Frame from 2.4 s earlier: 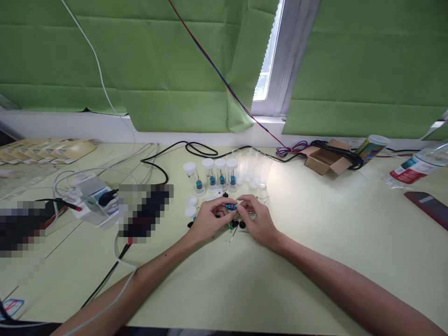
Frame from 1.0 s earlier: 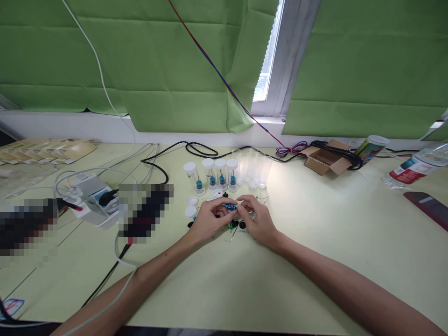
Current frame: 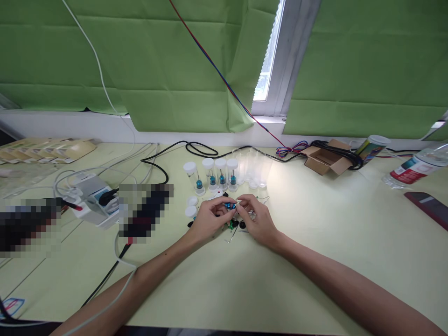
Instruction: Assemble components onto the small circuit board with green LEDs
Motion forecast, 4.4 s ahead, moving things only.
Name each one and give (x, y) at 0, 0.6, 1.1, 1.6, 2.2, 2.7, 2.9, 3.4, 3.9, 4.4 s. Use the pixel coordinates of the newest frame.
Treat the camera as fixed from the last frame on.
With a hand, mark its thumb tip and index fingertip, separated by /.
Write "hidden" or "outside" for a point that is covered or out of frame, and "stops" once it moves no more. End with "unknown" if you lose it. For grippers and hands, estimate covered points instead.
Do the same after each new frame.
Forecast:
left hand: (237, 210)/(237, 205) (238, 212)/(239, 206) (237, 209)/(236, 203) (238, 212)/(238, 205) (237, 210)/(237, 205) (238, 211)/(238, 205) (238, 211)/(238, 203) (235, 205)/(227, 184) (236, 205)/(230, 197) (235, 203)/(231, 201)

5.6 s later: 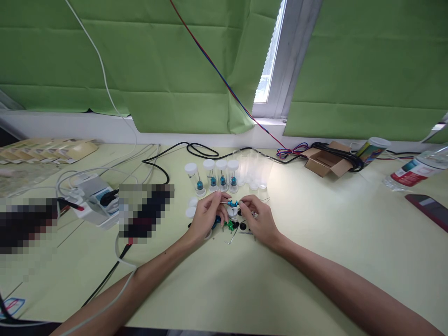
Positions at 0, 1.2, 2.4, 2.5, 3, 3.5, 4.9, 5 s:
right hand: (241, 204)/(240, 205) (245, 200)/(249, 214) (243, 203)/(241, 203) (244, 202)/(241, 204) (243, 203)/(241, 202) (242, 204)/(241, 201) (241, 204)/(240, 204) (241, 204)/(240, 206)

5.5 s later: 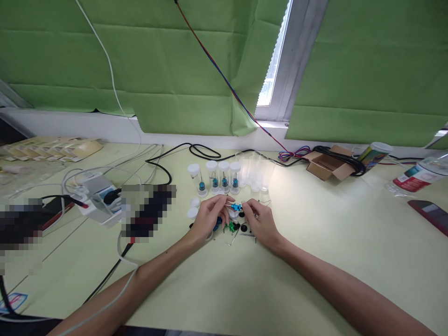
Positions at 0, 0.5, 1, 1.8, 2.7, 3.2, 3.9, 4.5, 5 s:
right hand: (243, 203)/(245, 216) (244, 204)/(242, 207) (243, 207)/(241, 206) (245, 203)/(242, 210) (243, 206)/(242, 208) (244, 203)/(245, 216) (243, 206)/(242, 206) stops

